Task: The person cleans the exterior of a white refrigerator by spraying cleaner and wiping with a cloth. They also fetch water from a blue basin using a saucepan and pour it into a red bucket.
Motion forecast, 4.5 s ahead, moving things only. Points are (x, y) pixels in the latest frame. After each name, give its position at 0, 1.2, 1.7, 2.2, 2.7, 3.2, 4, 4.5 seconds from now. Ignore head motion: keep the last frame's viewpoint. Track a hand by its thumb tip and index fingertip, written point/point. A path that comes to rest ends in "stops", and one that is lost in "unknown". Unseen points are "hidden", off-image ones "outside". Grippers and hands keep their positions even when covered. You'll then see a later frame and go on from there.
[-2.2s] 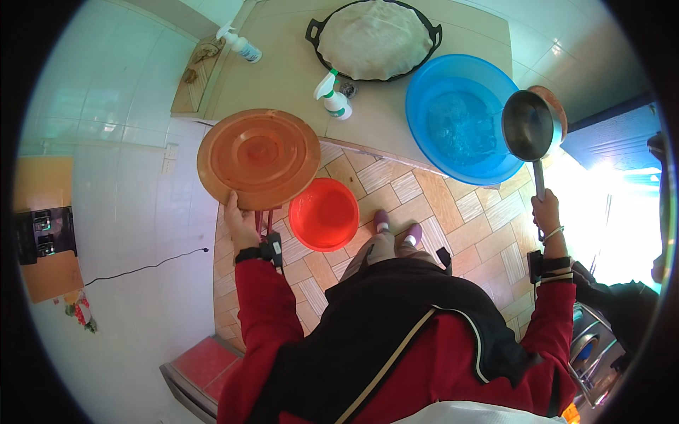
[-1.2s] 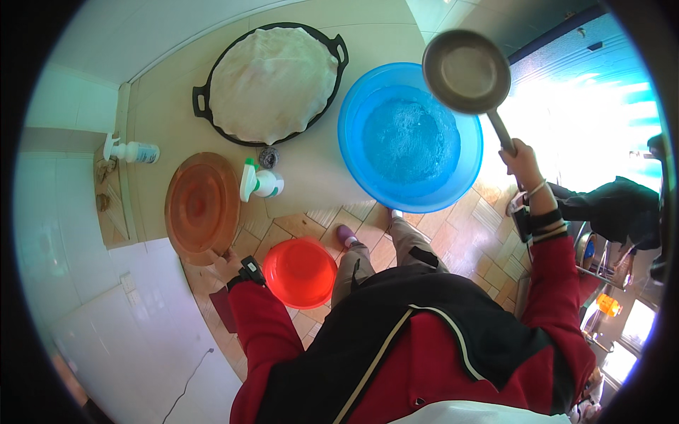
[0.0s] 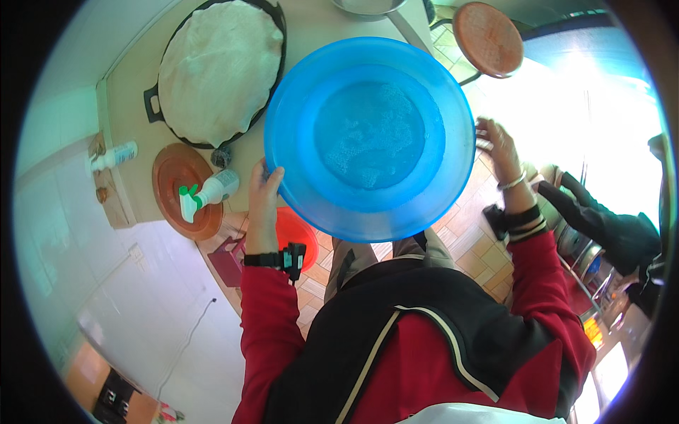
blue plastic basin: (370, 139) (469, 254) (520, 329) (529, 367) (533, 379) (532, 383) (495, 406) (485, 410)
left hand: (278, 168)/(274, 157) (419, 175)/(432, 160) (544, 291)/(550, 287) (562, 342)/(564, 340) (560, 361)/(561, 360) (555, 368)/(556, 367) (517, 393)/(517, 393) (508, 399)/(506, 397)
right hand: (494, 120)/(479, 121) (501, 307)/(494, 300) (505, 364)/(505, 357) (497, 400)/(499, 394) (505, 404)/(507, 400) (504, 401)/(506, 398) (471, 417)/(473, 415) (462, 419)/(463, 417)

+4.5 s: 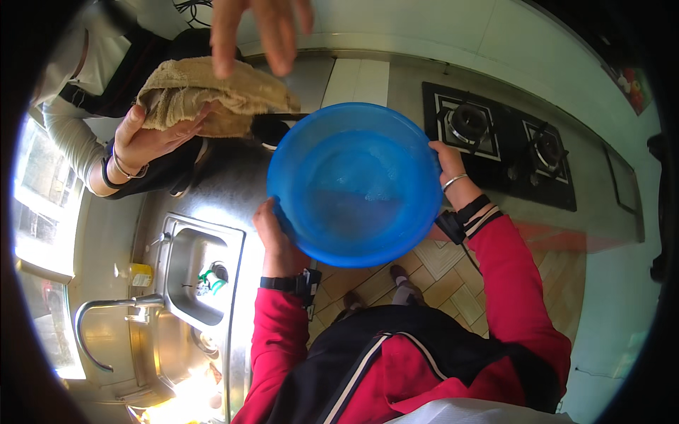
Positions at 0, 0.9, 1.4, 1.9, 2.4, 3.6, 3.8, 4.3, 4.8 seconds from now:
blue plastic basin: (355, 184) (354, 147) (353, 140) (353, 140) (353, 140) hidden hidden hidden hidden
left hand: (268, 199)/(278, 200) (263, 184)/(271, 181) (355, 328)/(355, 328) (453, 383)/(457, 383) (513, 350)/(513, 346) (544, 358)/(543, 355) (546, 372)/(546, 369) outside/(537, 423) (557, 396)/(557, 393)
right hand: (430, 141)/(426, 147) (401, 101)/(397, 109) (461, 199)/(454, 198) (423, 283)/(416, 284) (413, 348)/(410, 347) outside outside outside outside

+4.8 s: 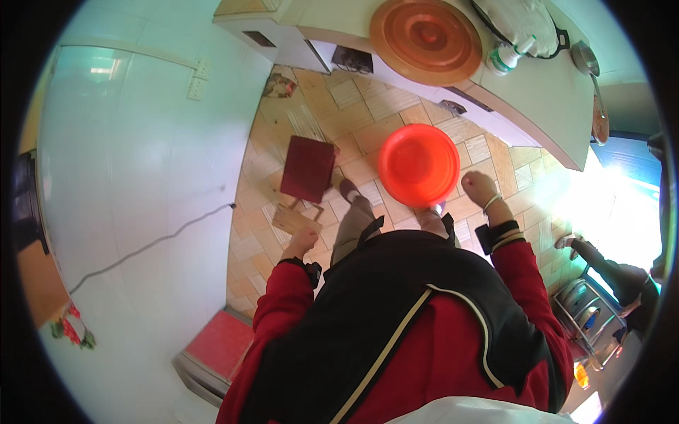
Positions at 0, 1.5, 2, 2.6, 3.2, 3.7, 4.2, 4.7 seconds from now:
left hand: (315, 236)/(314, 241) (289, 77)/(287, 80) (271, 37)/(270, 42) (247, 35)/(247, 39) (162, 42)/(162, 39) (141, 18)/(135, 15) stops
right hand: (464, 180)/(465, 181) outside (409, 29)/(410, 31) outside outside outside stops

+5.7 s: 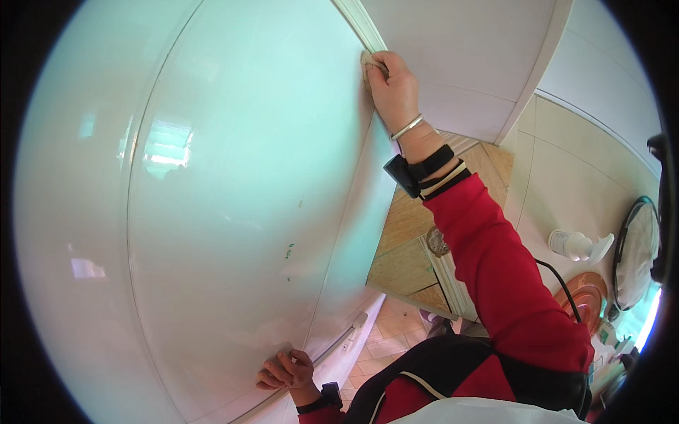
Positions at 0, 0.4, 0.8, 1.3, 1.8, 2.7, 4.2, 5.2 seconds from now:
beige spotted cloth: (370, 66) (373, 70) (377, 74) (384, 103) (410, 158) (401, 118) (367, 82) (373, 175)
right hand: (373, 72)/(377, 65) (374, 76)/(373, 73) (374, 75)/(376, 68) (381, 107)/(382, 105) (365, 146)/(366, 137) (399, 111)/(401, 108) (364, 70)/(366, 65) (317, 172)/(321, 163)

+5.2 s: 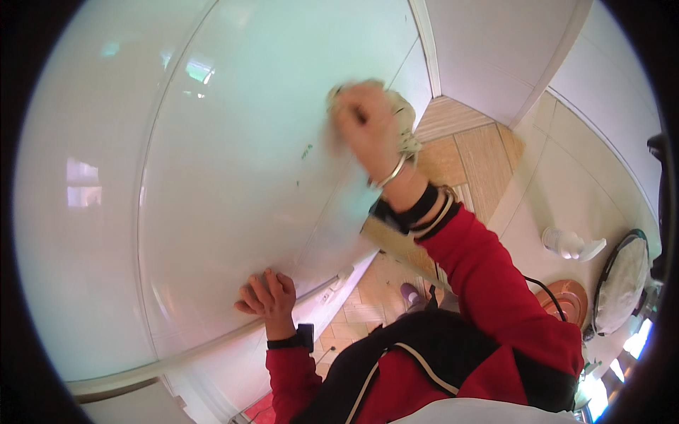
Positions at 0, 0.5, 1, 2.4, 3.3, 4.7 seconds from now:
beige spotted cloth: (395, 113) (354, 183) (384, 148) (332, 132) (352, 129) (347, 127)
right hand: (346, 95)/(351, 88) (335, 120)/(337, 113) (327, 127)/(329, 118) (320, 145)/(328, 140) (317, 143)/(342, 118) (317, 138)/(340, 116)

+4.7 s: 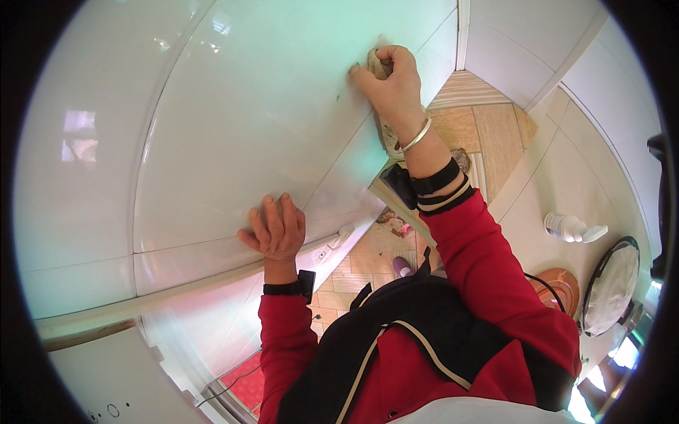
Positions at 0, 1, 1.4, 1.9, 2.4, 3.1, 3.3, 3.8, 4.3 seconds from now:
beige spotted cloth: (379, 72) (447, 122) stops
white spray bottle with white trigger: (571, 228) (571, 228) (571, 228) (571, 228) (571, 228) (568, 214) (559, 232) (476, 236) (395, 166)
left hand: (286, 207)/(284, 195) (287, 206)/(286, 194) (288, 203)/(288, 193) (284, 202)/(282, 191) (270, 195)/(266, 183) (276, 199)/(275, 186) (343, 191)/(351, 171) (303, 207)/(294, 188) (254, 206)/(227, 199)
right hand: (356, 68)/(380, 54) (358, 71)/(359, 69) (371, 60)/(377, 60) (352, 69)/(360, 71) (551, 246)/(570, 248) (568, 199)/(585, 192) (564, 213)/(577, 202) (485, 203)/(476, 186) (401, 104)/(390, 97)

